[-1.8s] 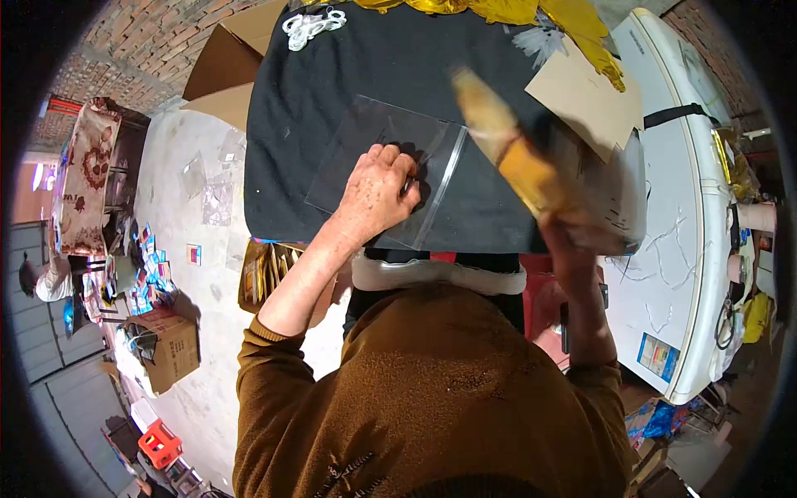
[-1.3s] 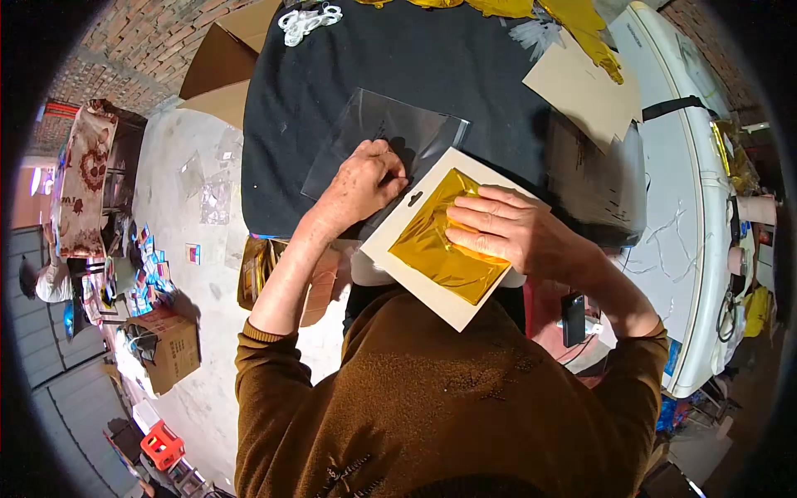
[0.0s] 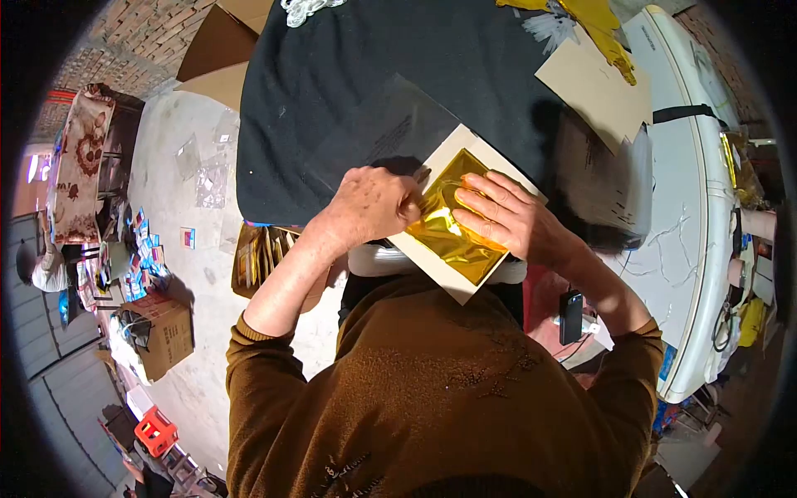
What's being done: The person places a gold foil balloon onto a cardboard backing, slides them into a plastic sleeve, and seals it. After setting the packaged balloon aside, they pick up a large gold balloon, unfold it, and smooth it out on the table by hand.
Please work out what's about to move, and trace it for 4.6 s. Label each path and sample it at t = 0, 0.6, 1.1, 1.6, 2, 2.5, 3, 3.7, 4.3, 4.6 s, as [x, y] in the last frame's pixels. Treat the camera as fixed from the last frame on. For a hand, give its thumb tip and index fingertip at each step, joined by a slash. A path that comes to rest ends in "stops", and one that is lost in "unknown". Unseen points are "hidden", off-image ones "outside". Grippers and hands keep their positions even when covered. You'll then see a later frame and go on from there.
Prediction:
printed cardboard backing card: [462, 214] [454, 209] [447, 191] [431, 154] [397, 127] [404, 108] [406, 102] [415, 103] [409, 102] [378, 98]
folded gold foil balloon: [463, 215] [454, 212] [445, 194] [423, 158] [395, 132] [403, 115] [405, 110] [413, 110] [404, 108] [379, 106]
clear plastic sleeve: [384, 147] [388, 143] [403, 130] [388, 108] [375, 83] [392, 67] [398, 65] [408, 67] [396, 69] [366, 68]
left hand: [406, 205]/[404, 202] [419, 186]/[414, 169] [418, 180]/[408, 174] [378, 142]/[365, 125] [328, 128]/[364, 119] [394, 154]/[393, 133] [384, 148]/[388, 137] [347, 125]/[373, 122] [385, 149]/[383, 133] [359, 144]/[360, 132]
right hand: [484, 228]/[462, 211] [477, 229]/[451, 208] [468, 212]/[439, 190] [450, 172]/[421, 148] [422, 150]/[397, 118] [423, 138]/[407, 101] [423, 132]/[408, 99] [430, 133]/[417, 98] [425, 135]/[413, 99] [435, 163]/[436, 90]

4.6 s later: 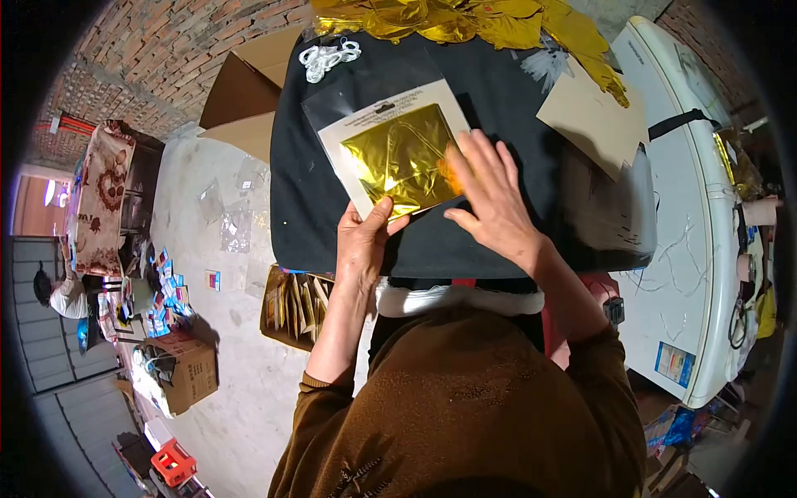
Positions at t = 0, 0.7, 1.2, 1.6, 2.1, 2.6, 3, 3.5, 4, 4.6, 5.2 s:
printed cardboard backing card: [398, 154] [430, 254] [430, 256] [429, 259] [436, 273] [439, 270] [440, 256] [442, 273] [440, 264] stops
folded gold foil balloon: [400, 162] [426, 260] [428, 261] [428, 264] [432, 277] [435, 274] [436, 257] [441, 272] [437, 264] [429, 264] [430, 262]
clear plastic sleeve: [386, 127] [425, 230] [425, 235] [425, 239] [433, 252] [437, 252] [440, 243] [442, 261] [438, 255] stops
left hand: [385, 198]/[384, 186] [403, 293]/[401, 281] [404, 288]/[404, 276] [404, 301]/[399, 280] [397, 312]/[394, 286] [403, 313]/[402, 289] [395, 295]/[400, 282] [390, 296]/[399, 284] [409, 307]/[408, 287] [407, 307]/[406, 287] [407, 324]/[407, 300]
right hand: [453, 211]/[450, 147] [474, 294]/[464, 276] [483, 292]/[466, 285] [491, 290]/[482, 275] [479, 317]/[474, 291] [487, 315]/[478, 297] [488, 299]/[483, 300] [488, 305]/[479, 289] [490, 300]/[481, 291] [494, 299]/[490, 288] [500, 300]/[492, 297]

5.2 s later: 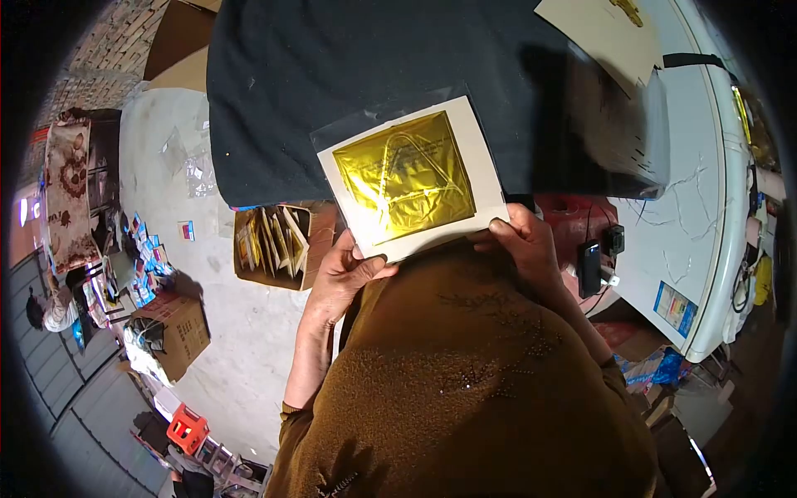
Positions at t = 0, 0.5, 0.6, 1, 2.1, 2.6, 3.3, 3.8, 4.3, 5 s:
printed cardboard backing card: [412, 179] [414, 175] [414, 180] [413, 172] [393, 60] [397, 56] stops
folded gold foil balloon: [405, 177] [408, 174] [408, 175] [406, 169] [387, 60] [390, 56] stops
clear plastic sleeve: [410, 173] [414, 176] [414, 181] [413, 175] [395, 68] [400, 64] stops
left hand: [381, 256]/[379, 225] [383, 248]/[381, 231] [385, 255]/[382, 229] [384, 248]/[386, 233] [337, 113]/[302, 91] [427, 77]/[398, 28] [433, 77]/[402, 28] [445, 101]/[415, 35] [438, 90]/[415, 33] [431, 76]/[414, 34]
right hand: [494, 223]/[485, 217] [489, 224]/[486, 212] [490, 228]/[485, 210] [490, 221]/[486, 213] [470, 101]/[492, 110] [471, 99]/[493, 111] [485, 97]/[498, 71] [468, 109]/[474, 87] [463, 128]/[461, 98] [461, 99]/[470, 54]

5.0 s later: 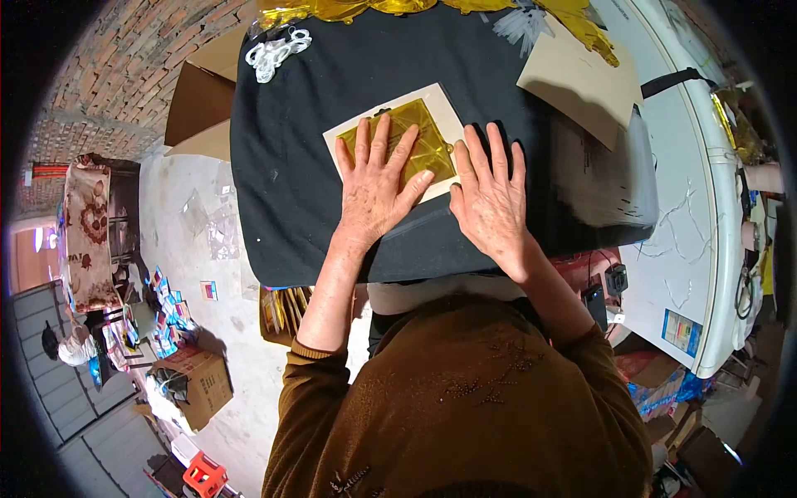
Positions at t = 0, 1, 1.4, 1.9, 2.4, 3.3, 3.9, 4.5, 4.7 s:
left hand: [431, 172]/[413, 129] [399, 157]/[396, 123] [405, 158]/[402, 124] [434, 160]/[417, 117] [445, 165]/[431, 123] stops
right hand: [458, 188]/[463, 146] [457, 188]/[454, 147] [458, 187]/[448, 152] [459, 187]/[449, 152] [459, 190]/[451, 152] [448, 199]/[453, 142] [445, 205]/[451, 163] [451, 230]/[444, 178] [451, 226]/[447, 175]

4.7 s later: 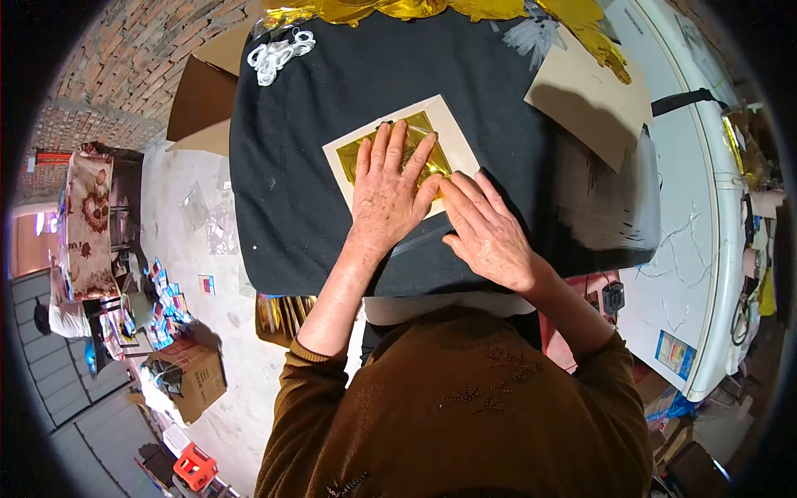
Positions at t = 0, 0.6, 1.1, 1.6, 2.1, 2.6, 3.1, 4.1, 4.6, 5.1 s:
thin translucent plastic straw: hidden hidden hidden hidden hidden hidden hidden [478, 216] [472, 197] [462, 203]
left hand: [441, 178]/[431, 136] [442, 177]/[430, 136] [440, 179]/[416, 130] [439, 180]/[411, 127] [436, 179]/[413, 133] stops
right hand: [448, 244]/[445, 193] [458, 200]/[453, 190] [443, 170]/[431, 154] [431, 140]/[408, 118] [506, 82]/[507, 82] [491, 29]/[503, 29] [546, 38]/[550, 41] [498, 242]/[498, 247] [480, 222]/[486, 228] [468, 220]/[476, 209]

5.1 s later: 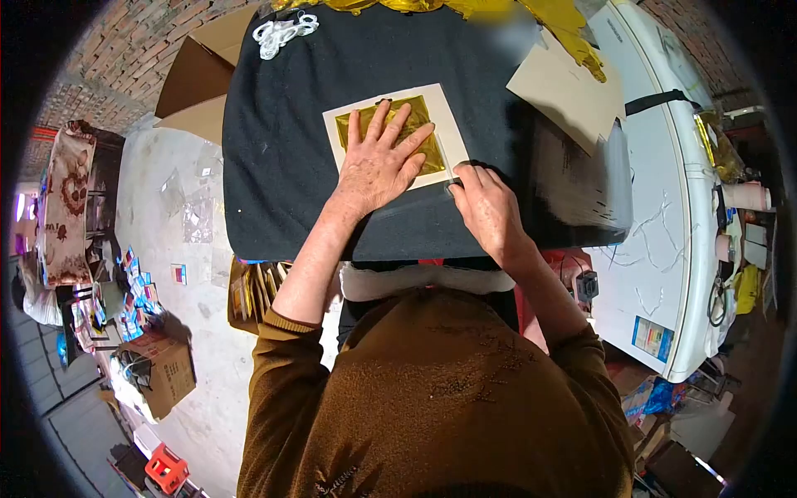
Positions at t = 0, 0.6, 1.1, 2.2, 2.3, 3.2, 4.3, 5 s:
left hand: [427, 157]/[429, 125] [426, 158]/[436, 127] [434, 171]/[436, 129] [447, 176]/[438, 126] [449, 180]/[438, 126] [361, 139]/[368, 104] [387, 136]/[384, 108] unknown
right hand: [452, 189]/[460, 177] [451, 174]/[454, 166] [465, 197]/[463, 180] [464, 210]/[469, 180] [466, 204]/[473, 171] [461, 200]/[447, 179] [428, 222]/[415, 197] [428, 221]/[419, 196]

